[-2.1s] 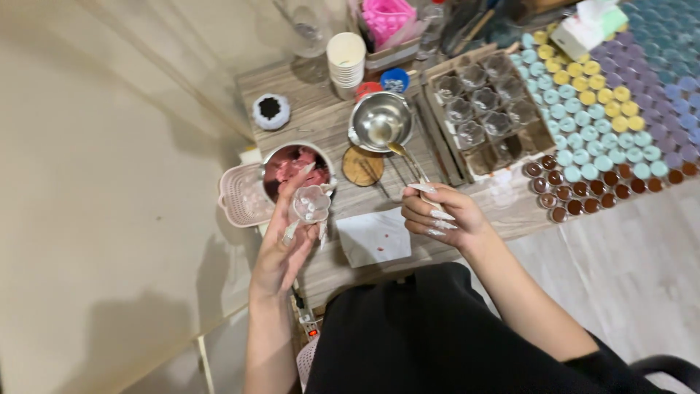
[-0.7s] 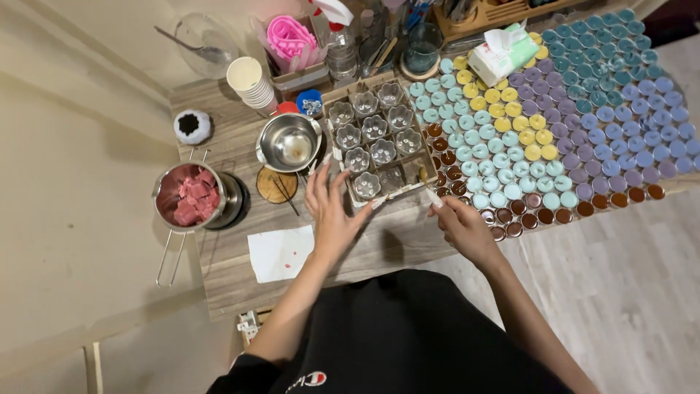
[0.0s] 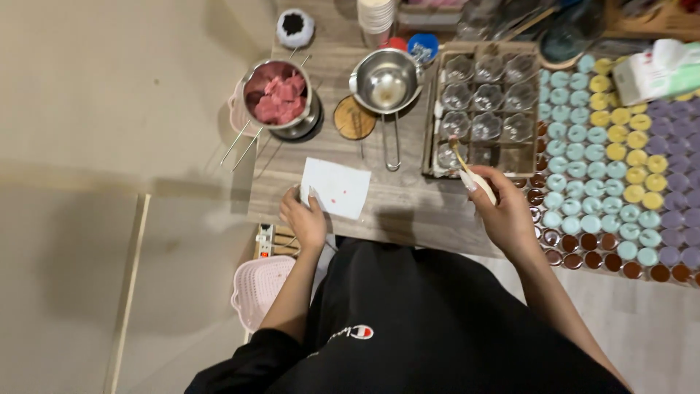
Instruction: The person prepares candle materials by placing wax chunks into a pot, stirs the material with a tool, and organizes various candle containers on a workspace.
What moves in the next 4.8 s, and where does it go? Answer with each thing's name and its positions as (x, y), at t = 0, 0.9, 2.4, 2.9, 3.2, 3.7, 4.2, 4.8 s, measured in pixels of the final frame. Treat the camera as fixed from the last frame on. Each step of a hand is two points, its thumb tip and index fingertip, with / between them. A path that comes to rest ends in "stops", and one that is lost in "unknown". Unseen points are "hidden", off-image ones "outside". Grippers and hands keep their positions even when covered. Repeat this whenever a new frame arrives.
gold spoon with white handle: (468, 170) (367, 180) (356, 131) (277, 73) (280, 67) (387, 149) (367, 177) (387, 148)
white paper tissue: (336, 187) (334, 191) (323, 155) (258, 68) (257, 69) (354, 170) (344, 179) (337, 182)
left hand: (313, 196)/(295, 187) (298, 183)/(288, 181) (261, 132)/(260, 131) (210, 88)/(201, 82) (196, 84)/(185, 78) (298, 148)/(299, 147) (309, 167)/(306, 168) (305, 175)/(292, 160)
right hand: (470, 188)/(470, 173) (356, 192)/(375, 184) (338, 157)/(350, 151) (277, 80)/(276, 63) (275, 73)/(280, 56) (368, 165)/(379, 162) (363, 194)/(374, 184) (385, 163)/(385, 168)

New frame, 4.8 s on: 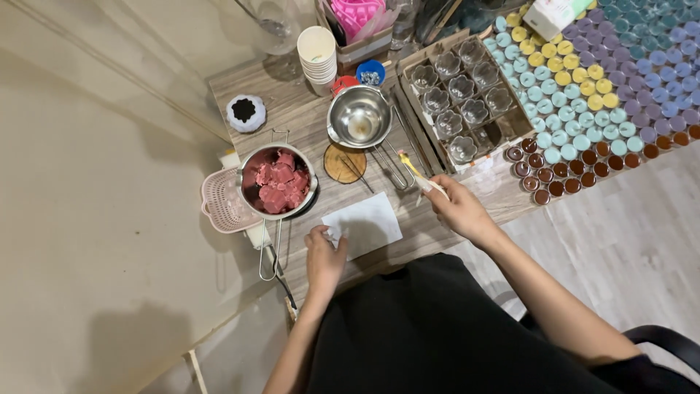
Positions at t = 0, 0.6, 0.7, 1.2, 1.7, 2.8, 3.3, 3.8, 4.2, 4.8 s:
gold spoon with white handle: (419, 176) (437, 149) (457, 144) (328, 158) (308, 159) (312, 171) (303, 183) (313, 170) (306, 161) (304, 186)
left hand: (344, 236)/(322, 228) (370, 227)/(361, 216) (374, 224)/(365, 213) (384, 225)/(373, 220) (345, 251)/(336, 246) (298, 195)/(299, 180) (285, 198)/(282, 176) (302, 215)/(289, 199) (277, 233)/(254, 225) (287, 193)/(292, 175)
right hand: (426, 190)/(425, 194) (446, 166)/(444, 164) (466, 161)/(462, 157) (344, 168)/(339, 150) (324, 169)/(319, 159) (322, 185)/(320, 179) (317, 201)/(312, 184) (326, 188)/(324, 176) (319, 168)/(327, 169) (321, 197)/(320, 201)

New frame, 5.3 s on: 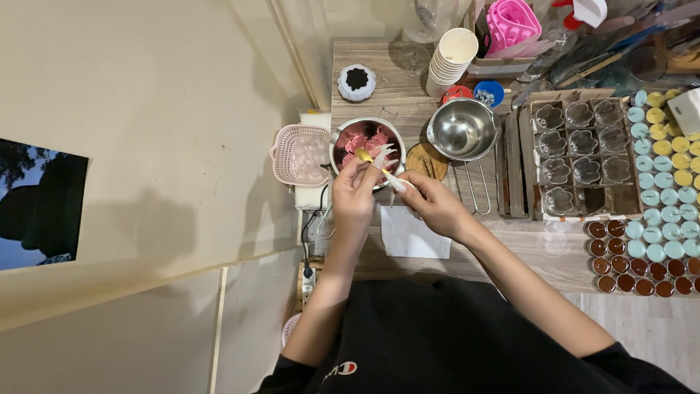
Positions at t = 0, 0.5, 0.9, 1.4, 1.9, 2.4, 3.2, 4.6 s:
gold spoon with white handle: (385, 172) (385, 173) (397, 172) (404, 175) (412, 161) (391, 133) (408, 123) (408, 123)
left hand: (377, 165)/(380, 150) (378, 165)/(377, 148) (382, 162)/(381, 148) (352, 160)/(366, 152) (344, 175)/(342, 170) (338, 186)/(335, 176) (347, 197)/(317, 175) (369, 193)/(338, 155)
right hand: (398, 188)/(391, 193) (396, 191)/(393, 196) (405, 180)/(400, 195) (415, 171)/(408, 193) (415, 171)/(422, 161) (395, 143)/(406, 132) (449, 133)/(444, 137) (410, 226)/(418, 196)

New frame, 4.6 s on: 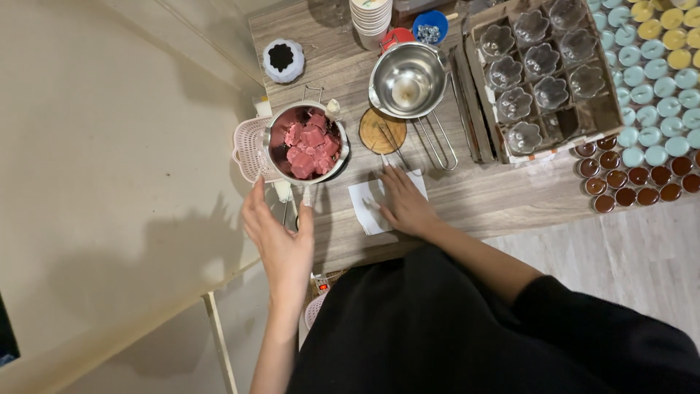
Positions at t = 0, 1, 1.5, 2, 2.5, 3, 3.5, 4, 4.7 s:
left hand: (306, 207)/(257, 179) (293, 214)/(262, 192) (289, 215)/(262, 194) (293, 214)/(267, 191) (290, 216)/(264, 192) (286, 219)/(262, 196) (286, 215)/(264, 193) (303, 210)/(309, 200) (321, 203)/(323, 191)
right hand: (383, 209)/(384, 175) (399, 148)/(381, 144) (364, 167)/(370, 158) (400, 228)/(399, 207) (376, 191)/(384, 183) (387, 149)/(394, 149) (307, 147)/(324, 143) (374, 183)/(379, 185) (381, 213)/(387, 179)

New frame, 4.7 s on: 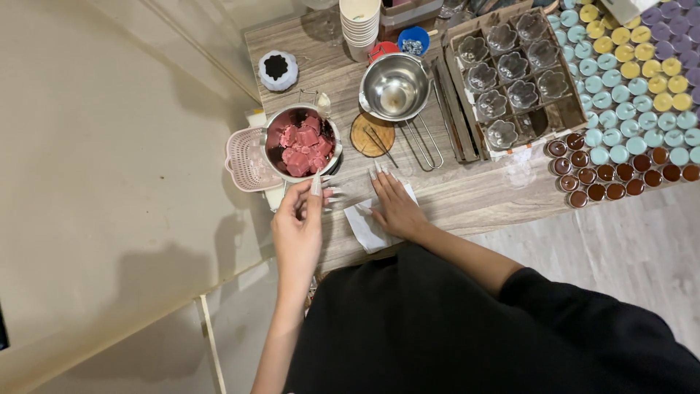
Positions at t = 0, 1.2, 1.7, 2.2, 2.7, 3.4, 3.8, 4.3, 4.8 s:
white paper tissue: (377, 220) (377, 220) (377, 220) (377, 220) (383, 201) (671, 160) outside outside outside
left hand: (317, 192)/(318, 182) (256, 176)/(253, 164) (263, 169)/(245, 153) (285, 185)/(264, 163) (344, 189)/(339, 172) (548, 160)/(537, 146) outside outside outside
right hand: (372, 212)/(376, 179) (287, 137)/(283, 125) (287, 144)/(273, 122) (351, 177)/(347, 155) (383, 217)/(385, 206) (614, 173)/(595, 145) outside outside outside

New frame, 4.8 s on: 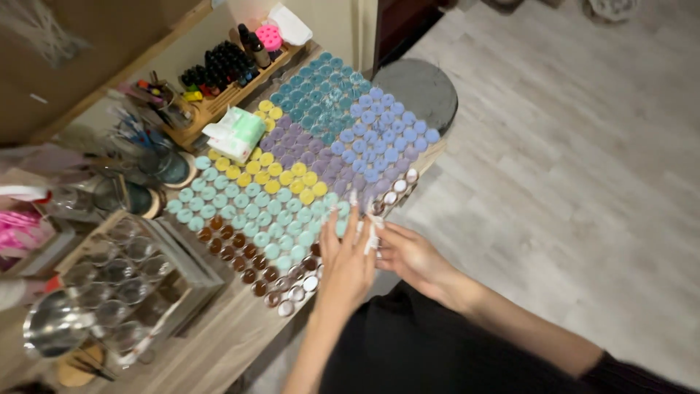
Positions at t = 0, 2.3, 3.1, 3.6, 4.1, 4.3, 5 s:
clear flower-shaped glass cup: (129, 337) (129, 337) (129, 337) (129, 337) (180, 317) (164, 325) outside
cardboard tray of clear glass cups: (118, 287) (118, 287) (118, 287) (163, 270) (180, 265) (170, 266) outside
left hand: (369, 249)/(367, 220) (383, 167)/(372, 161) (256, 333)/(244, 334) (189, 357)/(186, 359) (163, 339)/(169, 342) (123, 338)/(156, 326) outside
right hand: (381, 233)/(364, 229) (489, 164)/(491, 159) (327, 237)/(318, 234) (221, 275)/(222, 242) (229, 261)/(225, 247) (227, 271)/(215, 253) (216, 320)/(224, 294)

